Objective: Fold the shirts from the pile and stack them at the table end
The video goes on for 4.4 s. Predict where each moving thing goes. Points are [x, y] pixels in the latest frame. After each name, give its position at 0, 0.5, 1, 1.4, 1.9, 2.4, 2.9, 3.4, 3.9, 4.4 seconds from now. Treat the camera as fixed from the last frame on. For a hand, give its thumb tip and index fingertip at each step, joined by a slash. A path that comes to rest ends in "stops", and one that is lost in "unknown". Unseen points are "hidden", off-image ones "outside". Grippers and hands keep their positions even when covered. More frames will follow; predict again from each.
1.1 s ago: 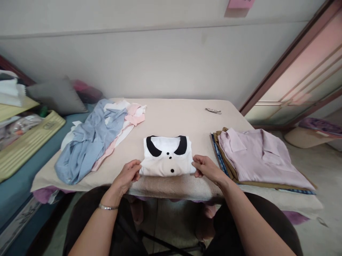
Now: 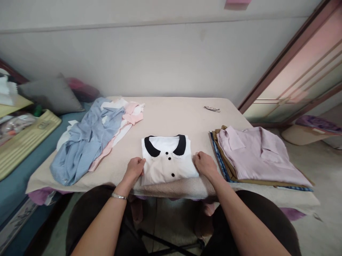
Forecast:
left hand: [146, 161]/[144, 166] [145, 160]/[145, 166] [146, 162]/[146, 170] [147, 167]/[146, 173] [143, 168]/[144, 171] [144, 169]/[145, 171] [144, 169]/[147, 171] [147, 164]/[146, 165] [143, 161]/[145, 162] [143, 161]/[144, 161]
right hand: [196, 157]/[195, 160] [187, 158]/[191, 163] [194, 158]/[194, 163] [192, 158]/[193, 159] [197, 163]/[195, 164] [197, 164]/[195, 165] [195, 162]/[192, 163] [194, 160]/[192, 159] [194, 157]/[192, 157] [193, 156]/[191, 156]

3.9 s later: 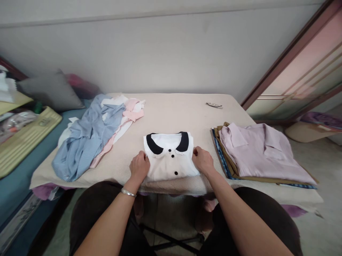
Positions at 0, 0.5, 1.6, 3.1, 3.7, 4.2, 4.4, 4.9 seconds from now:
white shirt with black collar: [170, 156] [170, 156] [170, 156] [170, 156] [171, 157] [170, 157] [170, 156] [202, 151]
left hand: [144, 158]/[145, 159] [143, 158]/[145, 158] [167, 164]/[161, 151] [166, 163]/[161, 151] [166, 164]/[161, 151] [146, 153]/[144, 154] [153, 156]/[150, 157] [193, 145]/[187, 136]
right hand: [195, 154]/[193, 154] [194, 153]/[192, 152] [170, 161]/[176, 148] [180, 152]/[181, 146] [188, 137]/[192, 136] [189, 147]/[194, 152] [186, 151]/[190, 155] [226, 133]/[222, 134]

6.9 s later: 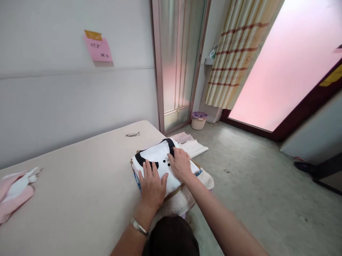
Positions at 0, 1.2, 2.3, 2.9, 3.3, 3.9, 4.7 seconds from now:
white shirt with black collar: [163, 165] [163, 168] [125, 171] stops
left hand: [164, 172]/[153, 162] [157, 173]/[144, 163] [23, 251]/[20, 254] [29, 253]/[24, 254] [28, 254]/[22, 255] outside outside
right hand: [169, 153]/[174, 148] [160, 154]/[167, 145] [88, 242]/[102, 239] [88, 242]/[102, 240] [88, 241]/[102, 240] [87, 239]/[99, 236] [90, 236]/[101, 237]

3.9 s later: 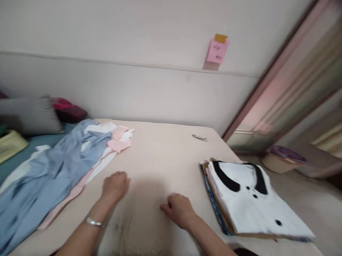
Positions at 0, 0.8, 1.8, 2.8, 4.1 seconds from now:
blue striped shirt: [56, 171] [53, 170] [131, 176] [145, 181] [145, 186]
left hand: [125, 177]/[121, 178] [85, 169]/[77, 170] [111, 186]/[124, 176] [130, 173]/[126, 182] [130, 171]/[128, 170]
right hand: [165, 204]/[171, 208] [165, 202]/[171, 210] [171, 198]/[169, 185] [189, 178]/[192, 183] [179, 197]/[185, 197]

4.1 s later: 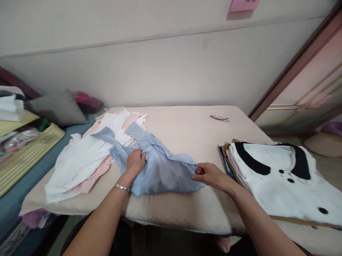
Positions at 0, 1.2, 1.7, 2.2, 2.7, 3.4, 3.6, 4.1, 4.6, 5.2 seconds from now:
blue striped shirt: [159, 166] [151, 165] [153, 165] [152, 165] [152, 165] [153, 165] stops
left hand: [145, 153]/[143, 153] [129, 159]/[131, 159] [129, 158]/[131, 158] [130, 157]/[132, 156] [134, 155]/[133, 156] [135, 156]/[135, 155] [134, 158]/[135, 159] [138, 157]/[137, 157] [137, 160]/[138, 163] [141, 158]/[140, 158]
right hand: [194, 177]/[200, 176] [189, 170]/[188, 173] [197, 167]/[196, 168] [186, 172]/[190, 170] [186, 171]/[189, 171] stops

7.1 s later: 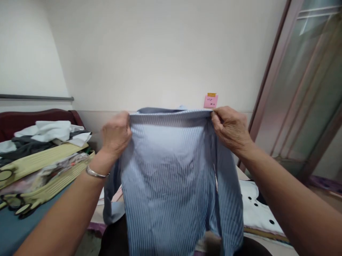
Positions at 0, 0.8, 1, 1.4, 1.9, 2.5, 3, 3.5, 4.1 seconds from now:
blue striped shirt: [170, 178] [175, 192] [175, 193] [173, 194] [171, 197] [169, 199] stops
left hand: [127, 121]/[128, 120] [160, 162]/[160, 163] [160, 162]/[160, 162] [166, 175]/[164, 170] [158, 174]/[157, 175] [133, 183]/[132, 184] [142, 175]/[141, 177] [147, 177]/[144, 176] [165, 190]/[165, 191]
right hand: [215, 115]/[211, 120] [192, 165]/[192, 167] [194, 166]/[194, 167] [179, 176]/[183, 170] [180, 175]/[184, 169] [180, 176]/[183, 170] [180, 175]/[183, 171] [190, 171]/[193, 171] [164, 176]/[167, 180]

